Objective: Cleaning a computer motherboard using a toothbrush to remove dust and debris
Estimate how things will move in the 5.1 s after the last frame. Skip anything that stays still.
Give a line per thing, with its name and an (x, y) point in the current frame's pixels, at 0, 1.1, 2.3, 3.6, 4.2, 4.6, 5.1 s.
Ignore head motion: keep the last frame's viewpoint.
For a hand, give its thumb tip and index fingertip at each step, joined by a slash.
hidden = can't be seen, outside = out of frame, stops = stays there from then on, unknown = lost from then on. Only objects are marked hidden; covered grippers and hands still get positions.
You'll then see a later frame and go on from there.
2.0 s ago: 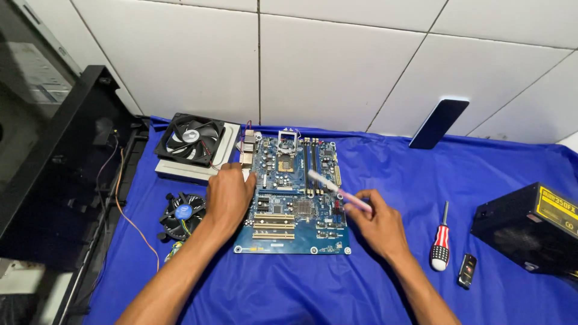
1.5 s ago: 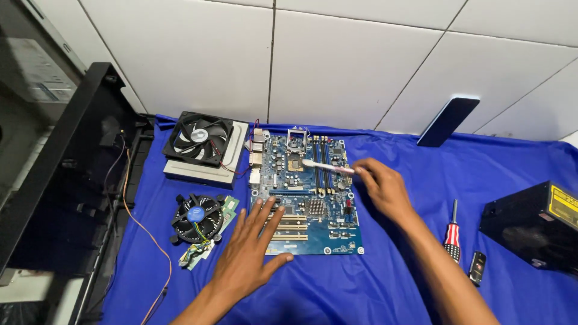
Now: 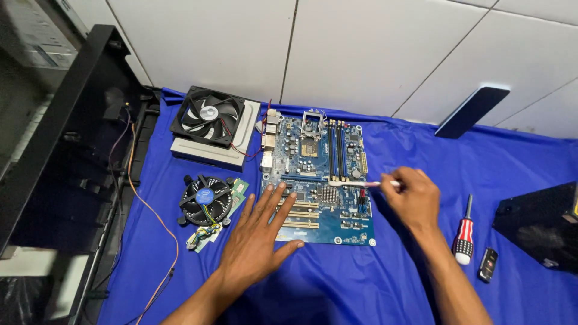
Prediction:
pink and white toothbrush: (363, 183) (366, 190) (367, 181) (359, 195) (356, 197) (364, 193) (367, 187)
left hand: (302, 243)/(295, 195) (299, 241)/(277, 189) stops
right hand: (387, 176)/(391, 184) (394, 180)/(398, 190) (396, 177)/(400, 191) (387, 186)/(395, 202) (384, 187)/(391, 202) (395, 184)/(397, 195) (389, 177)/(399, 192)

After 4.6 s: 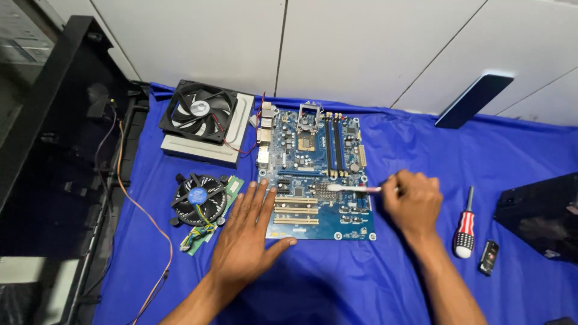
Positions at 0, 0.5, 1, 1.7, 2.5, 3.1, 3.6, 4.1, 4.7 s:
pink and white toothbrush: (362, 189) (365, 182) (363, 186) (362, 189) (362, 189) (356, 198) (358, 192) (361, 193) (352, 194)
right hand: (394, 179)/(396, 190) (387, 171)/(398, 187) (391, 172)/(398, 189) (391, 178)/(401, 198) (393, 181)/(402, 200) (383, 189)/(395, 209) (372, 183)/(390, 196) (389, 178)/(397, 196) (379, 183)/(389, 203)

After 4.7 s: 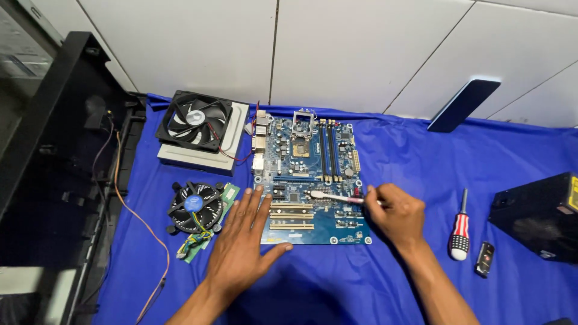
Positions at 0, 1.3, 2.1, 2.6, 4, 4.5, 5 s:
pink and white toothbrush: (346, 199) (352, 195) (357, 194) (357, 195) (351, 198) (356, 194) (359, 194)
right hand: (372, 188)/(383, 207) (378, 181)/(387, 199) (383, 182)/(392, 200) (382, 183)/(393, 200) (376, 186)/(387, 204) (370, 185)/(391, 195) (383, 179)/(396, 199)

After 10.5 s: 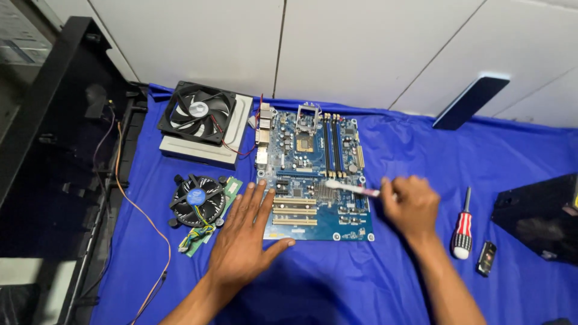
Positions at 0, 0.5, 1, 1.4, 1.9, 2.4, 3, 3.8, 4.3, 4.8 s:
pink and white toothbrush: (359, 190) (360, 191) (335, 195) (318, 213) (331, 152) (303, 162) (298, 165) (309, 162) (310, 158) (305, 155)
right hand: (386, 180)/(398, 197) (386, 178)/(398, 196) (359, 186)/(375, 207) (337, 206)/(359, 219) (343, 184)/(338, 157) (309, 195)/(305, 160) (303, 202)/(301, 166) (313, 195)/(312, 160) (308, 189)/(313, 158) (305, 184)/(308, 153)

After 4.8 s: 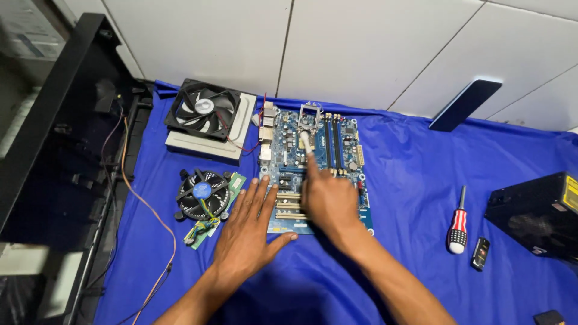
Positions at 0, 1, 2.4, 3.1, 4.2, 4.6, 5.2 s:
pink and white toothbrush: (309, 153) (312, 164) (363, 156) (367, 159) (364, 183) (356, 192) (355, 189)
right hand: (309, 181)/(311, 151) (315, 194)/(315, 164) (381, 161)/(381, 162) (390, 154)/(397, 165) (392, 179)/(395, 188) (385, 186)/(387, 193) (380, 183)/(385, 193)

